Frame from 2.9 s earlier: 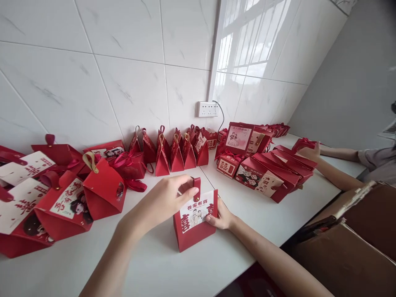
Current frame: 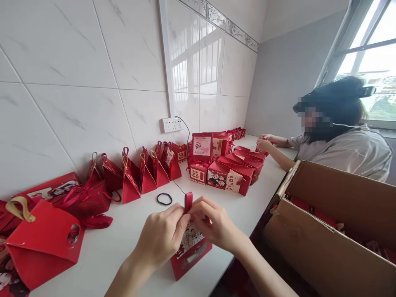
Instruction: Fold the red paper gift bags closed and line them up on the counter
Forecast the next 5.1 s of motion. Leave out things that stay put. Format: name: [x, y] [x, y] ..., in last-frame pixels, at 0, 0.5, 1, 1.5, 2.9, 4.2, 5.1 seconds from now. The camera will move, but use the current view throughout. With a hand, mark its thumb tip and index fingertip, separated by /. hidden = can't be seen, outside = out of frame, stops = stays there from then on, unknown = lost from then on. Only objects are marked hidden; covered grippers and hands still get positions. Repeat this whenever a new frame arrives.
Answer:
left hand: [186, 212]/[182, 228] [190, 212]/[186, 216] [187, 208]/[185, 217] [187, 208]/[184, 219] [186, 208]/[183, 220] [186, 219]/[186, 220] [181, 218]/[180, 226]

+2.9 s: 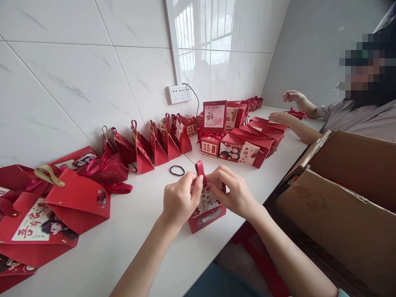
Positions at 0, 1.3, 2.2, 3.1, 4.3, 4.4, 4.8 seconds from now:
left hand: [200, 176]/[198, 187] [201, 186]/[201, 187] [195, 185]/[195, 192] [196, 185]/[200, 190] [202, 180]/[201, 184] stops

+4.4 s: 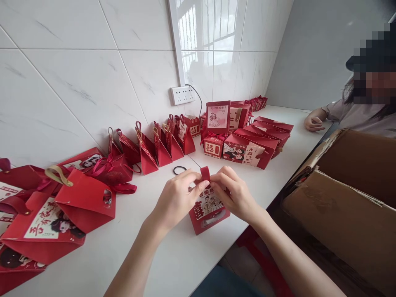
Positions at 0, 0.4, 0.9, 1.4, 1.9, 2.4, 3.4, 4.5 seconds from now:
red gift bag with white label and window: [209, 206] [209, 207] [209, 208] [208, 205] [232, 168] [227, 188] [235, 193] outside
left hand: [205, 181]/[204, 188] [205, 178]/[202, 185] [204, 178]/[200, 191] [198, 192]/[193, 179] [212, 202]/[197, 156] [212, 212]/[207, 177] [195, 171]/[210, 195] [303, 212]/[316, 198]
right hand: [214, 182]/[208, 185] [214, 181]/[209, 186] [213, 181]/[212, 186] [224, 198]/[219, 182] [224, 184]/[215, 183] [231, 189]/[223, 186] [274, 181]/[255, 218] outside

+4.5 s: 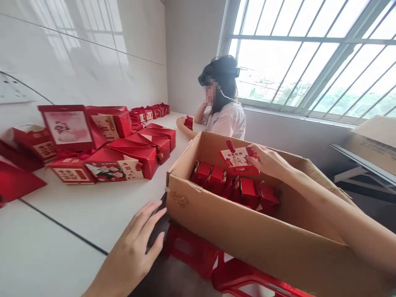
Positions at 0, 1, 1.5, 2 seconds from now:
red gift bag with white label and window: [239, 160] [272, 197] [276, 198] [265, 185]
left hand: [161, 233]/[169, 211] [219, 203]/[215, 188] [217, 206]/[214, 190] [212, 205]/[215, 190]
right hand: [250, 156]/[248, 152] [285, 195]/[285, 194] [289, 197]/[290, 196] [276, 184]/[281, 184]

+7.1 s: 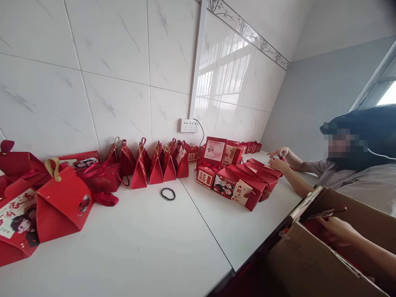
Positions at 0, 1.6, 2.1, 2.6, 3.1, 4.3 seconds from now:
red gift bag with cartoon wedding couple: [237, 188] [234, 187] [235, 194] [241, 233] stops

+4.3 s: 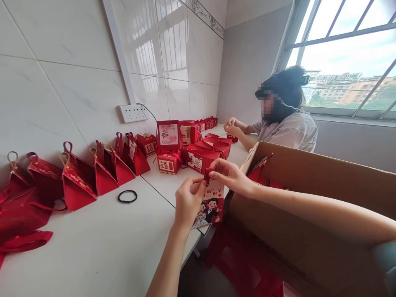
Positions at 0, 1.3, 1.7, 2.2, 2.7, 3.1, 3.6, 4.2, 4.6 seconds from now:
left hand: [205, 181]/[205, 182] [208, 174]/[207, 171] [205, 172]/[205, 173] [204, 170]/[203, 171] [206, 181]/[204, 177] [205, 180]/[205, 186] stops
right hand: [208, 175]/[211, 172] [208, 186]/[210, 186] [207, 187]/[212, 187] [210, 187]/[216, 188] [208, 187]/[213, 187] [208, 187]/[214, 188] [210, 186]/[216, 186] [212, 188]/[217, 187] [213, 189]/[217, 186]

